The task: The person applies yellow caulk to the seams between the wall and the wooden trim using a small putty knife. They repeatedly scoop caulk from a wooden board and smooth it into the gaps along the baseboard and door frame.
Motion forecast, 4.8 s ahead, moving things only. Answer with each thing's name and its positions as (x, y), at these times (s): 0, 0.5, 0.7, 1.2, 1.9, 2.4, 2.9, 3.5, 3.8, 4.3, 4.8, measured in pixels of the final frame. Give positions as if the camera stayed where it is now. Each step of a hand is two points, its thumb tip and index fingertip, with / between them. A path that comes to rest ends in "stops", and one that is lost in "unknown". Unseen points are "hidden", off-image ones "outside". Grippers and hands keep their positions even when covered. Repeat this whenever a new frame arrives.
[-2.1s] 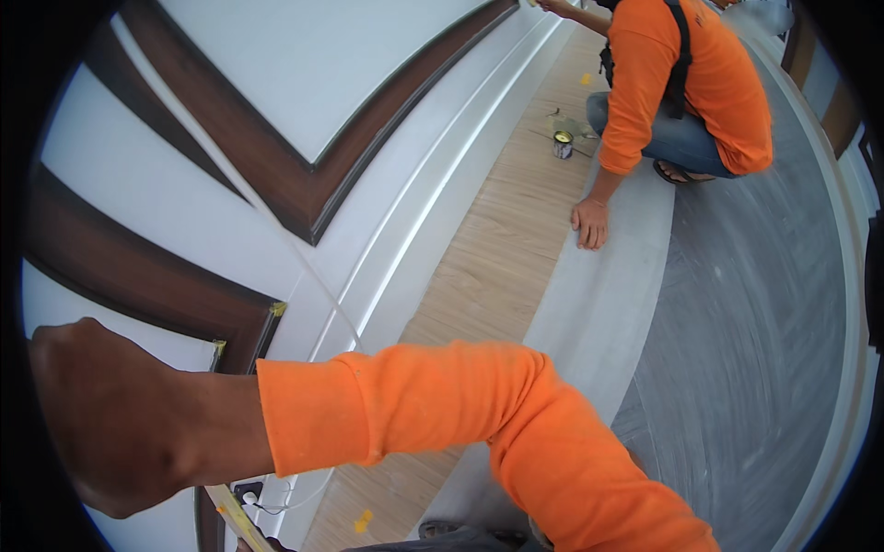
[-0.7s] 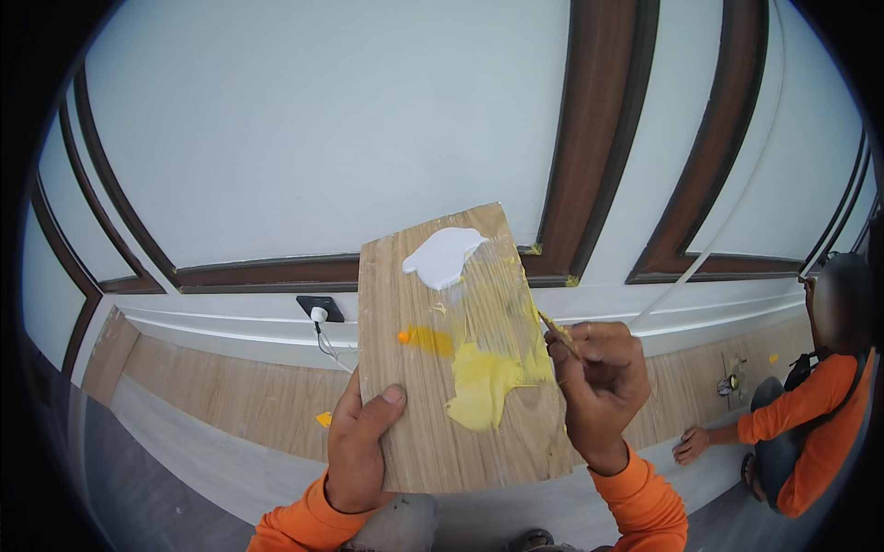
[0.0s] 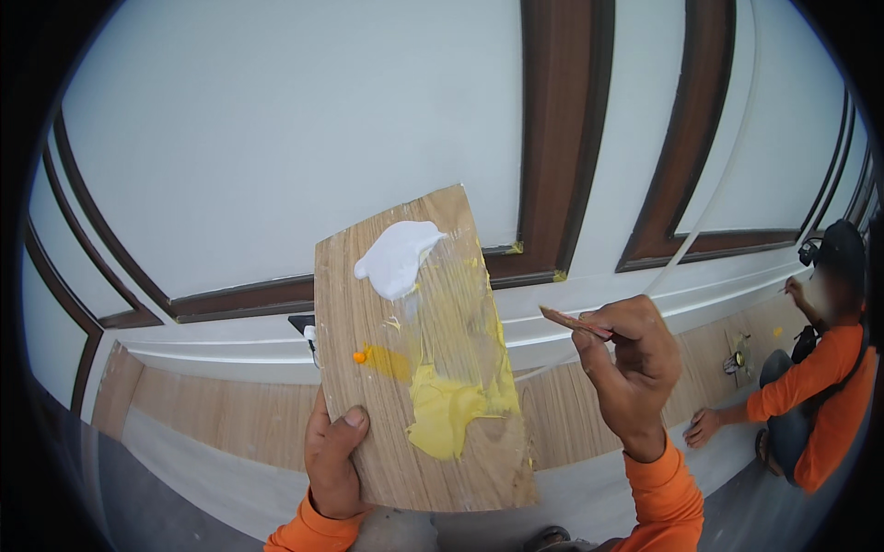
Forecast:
wooden mixing board: (414, 356) (448, 375) (456, 370) (463, 370) (455, 364) (434, 348) (405, 354) (404, 348) (429, 354) (403, 354) (313, 306)
small red putty scraper card: (569, 322) (533, 278) (549, 326) (563, 390) (555, 323) (586, 289) (505, 241) (518, 354) (524, 326) (490, 320) (479, 284)
left hand: (355, 412)/(359, 362) (391, 438)/(385, 384) (401, 432)/(393, 379) (408, 423)/(407, 369) (399, 428)/(392, 370) (373, 405)/(374, 352) (348, 403)/(367, 349) (354, 394)/(369, 348) (374, 398)/(383, 354) (347, 397)/(359, 356) (290, 349)/(317, 324)
right hand: (574, 339)/(582, 326) (558, 285)/(539, 266) (578, 328)/(552, 314) (592, 398)/(564, 383) (578, 321)/(566, 305) (618, 281)/(600, 265) (528, 219)/(503, 208) (545, 344)/(519, 308) (532, 335)/(527, 326) (512, 338)/(485, 336) (497, 296)/(493, 273)

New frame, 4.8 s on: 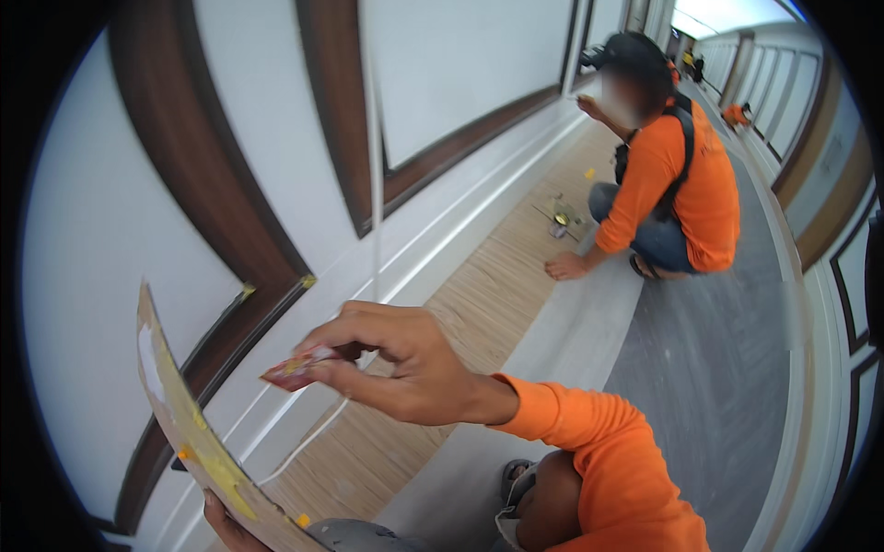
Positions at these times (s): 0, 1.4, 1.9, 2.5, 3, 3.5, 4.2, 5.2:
wooden mixing board: (197, 442) (166, 419) (161, 426) (170, 424) (182, 433) (152, 441) (171, 453) (241, 461)
small red putty scraper card: (296, 370) (274, 339) (270, 349) (282, 342) (275, 355) (278, 380) (268, 392) (369, 357)
left hand: (200, 492)/(212, 456) (220, 502)/(187, 468) (208, 504)/(194, 467) (195, 499)/(192, 461) (196, 500)/(200, 461) (178, 501)/(183, 464) (168, 510)/(174, 478) (218, 517)/(210, 479)
right hand: (323, 373)/(306, 350) (295, 341)/(281, 322) (287, 352)/(275, 336) (301, 346)/(288, 330) (295, 357)/(282, 343) (297, 383)/(285, 366) (287, 395)/(273, 379) (380, 344)/(364, 331)

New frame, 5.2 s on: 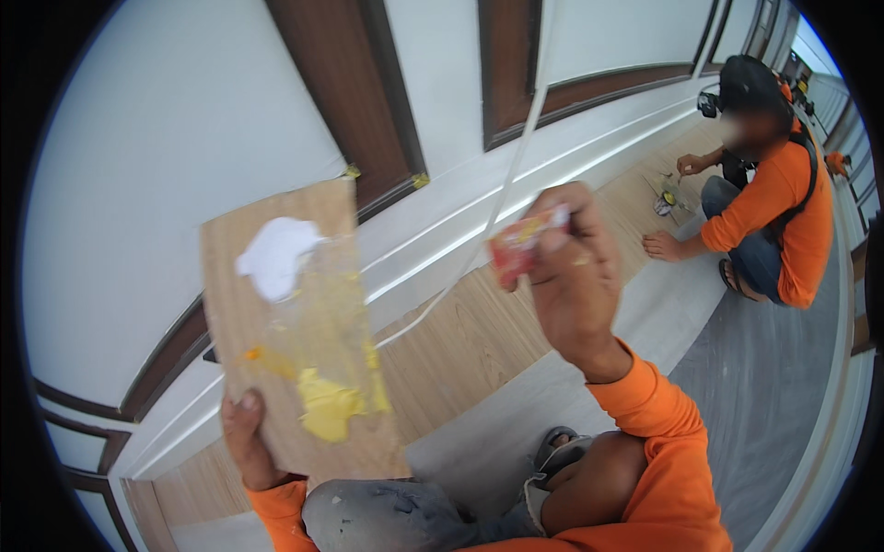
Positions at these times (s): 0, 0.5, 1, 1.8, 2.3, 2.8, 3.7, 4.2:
wooden mixing board: (301, 338) (377, 349) (392, 354) (391, 362) (405, 385) (378, 497) hidden outside
small red putty scraper card: (525, 244) (498, 304) (475, 298) (478, 381) (539, 296) (426, 266) (388, 407) (440, 451)
left hand: (252, 396)/(256, 352) (319, 397)/(325, 359) (335, 395)/(344, 360) (333, 386)/(346, 357) (381, 415)/(377, 385) (387, 532)/(381, 515) unknown
right hand: (543, 232)/(527, 216) (514, 300)/(503, 272) (509, 303)/(476, 293) (500, 378)/(475, 374) (540, 281)/(527, 280) (434, 273)/(416, 269) (402, 400)/(378, 414) (452, 447)/(430, 460)

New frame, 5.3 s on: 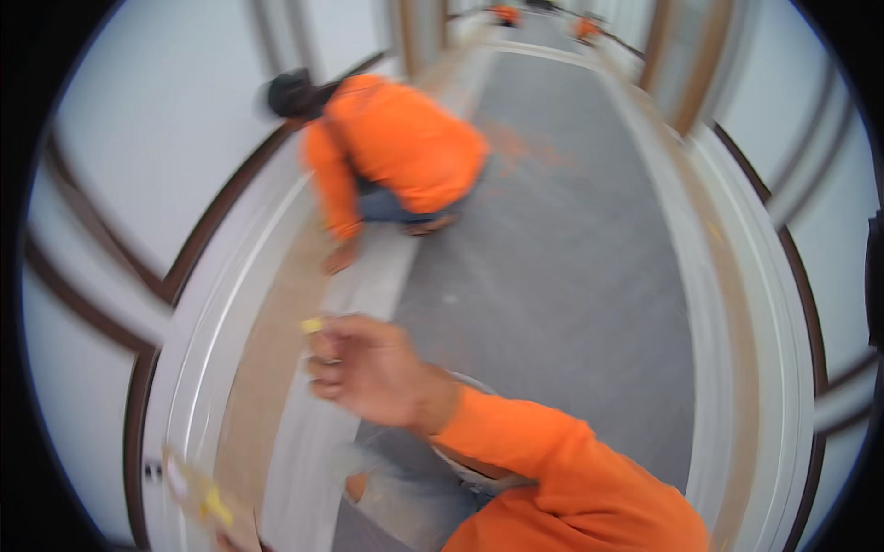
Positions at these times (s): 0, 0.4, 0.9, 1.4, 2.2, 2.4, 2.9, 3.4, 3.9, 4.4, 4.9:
wooden mixing board: (207, 500) (227, 392) (330, 184) (482, 25) (617, 3) (664, 62) (608, 21) (609, 22) (562, 12) outside outside
small red putty scraper card: (315, 330) (441, 279) (586, 237) (757, 176) (776, 81) (805, 111) (729, 42) (686, 23) outside outside outside
left hand: (223, 523)/(215, 504) (239, 422)/(231, 410) (302, 226)/(299, 229) (457, 0)/(466, 47) outside/(608, 5) (636, 33)/(637, 60) (595, 10)/(594, 28) (601, 14)/(600, 28) (561, 6)/(558, 17) outside outside
right hand: (329, 315)/(322, 330) (449, 267)/(438, 275) (593, 236)/(584, 236) (764, 185)/(762, 185) (783, 87)/(778, 84) (798, 106)/(795, 106) (728, 41)/(726, 41) (685, 21)/(681, 21) outside outside outside

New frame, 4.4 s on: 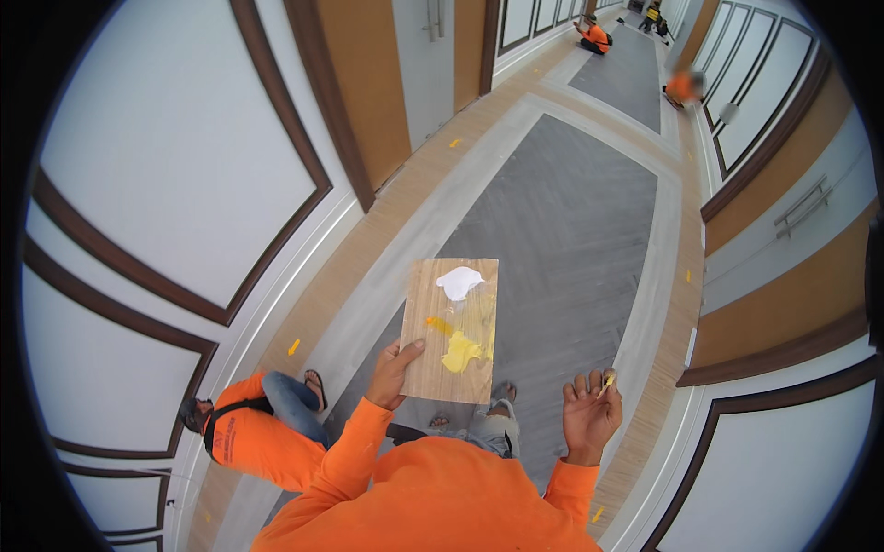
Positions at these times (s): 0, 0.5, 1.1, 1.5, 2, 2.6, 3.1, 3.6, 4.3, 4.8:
wooden mixing board: (450, 330) (537, 250) (518, 155) (545, 113) (585, 107) (565, 85) (570, 63) (572, 46) (547, 49) (533, 69)
small red putty scraper card: (606, 385) (658, 248) (632, 152) (648, 131) (662, 105) (630, 74) (628, 64) (610, 37) (575, 24) (541, 40)
left hand: (419, 344)/(429, 336) (511, 256)/(515, 258) (504, 155)/(507, 161) (530, 108)/(531, 115) (572, 101)/(574, 109) (559, 81)/(558, 88) (564, 59)/(563, 65) (569, 44)/(566, 48) (546, 47)/(543, 51) (534, 64)/(531, 70)
right hand: (611, 383)/(608, 380) (665, 248)/(659, 248) (640, 154)/(635, 153) (653, 131)/(649, 130) (665, 103)/(662, 104) (634, 73)/(630, 74) (631, 63)/(629, 64) (613, 36)/(610, 36) (578, 23)/(575, 24) (545, 40)/(541, 40)

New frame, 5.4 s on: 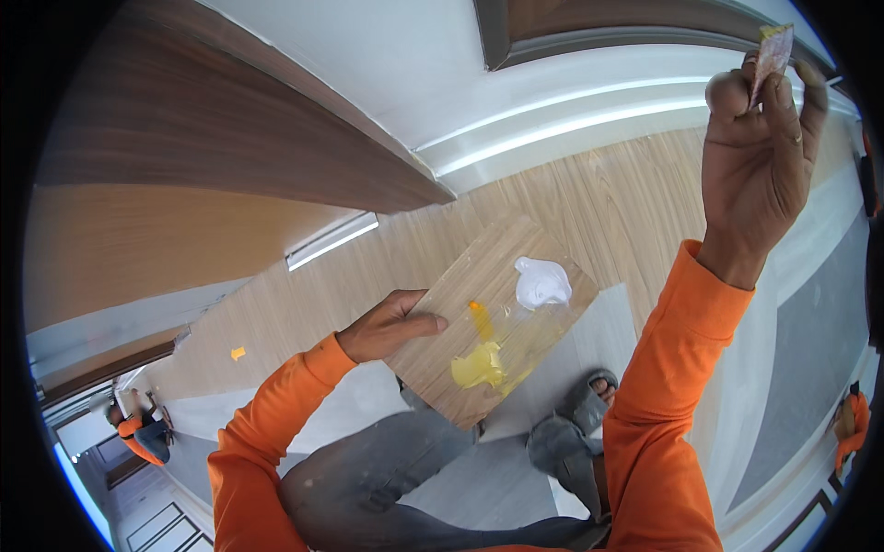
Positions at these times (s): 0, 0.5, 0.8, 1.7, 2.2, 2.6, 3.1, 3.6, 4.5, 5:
wooden mixing board: (490, 320) (503, 314) (511, 310) (515, 329) (507, 315) (501, 313) (386, 390) (418, 385) (441, 384) (441, 381)
small red putty scraper card: (771, 61) (720, 247) (617, 326) (561, 374) (571, 335) (692, 152) (591, 59) (570, 54) (598, 77) (622, 79)
left hand: (440, 321)/(457, 307) (463, 331)/(475, 311) (468, 315)/(479, 296) (475, 314)/(484, 311) (478, 316)/(493, 306) (460, 324)/(474, 306) (321, 448)/(327, 401) (366, 438)/(362, 403) (388, 452)/(384, 413) (388, 447)/(386, 411)
right hand: (786, 101)/(788, 63) (722, 344)/(726, 217) (623, 333)/(620, 321) (575, 382)/(567, 367) (591, 328)/(573, 336) (763, 213)/(710, 124) (602, 81)/(617, 56) (589, 70)/(602, 43) (602, 84)/(623, 67) (602, 104)/(634, 67)

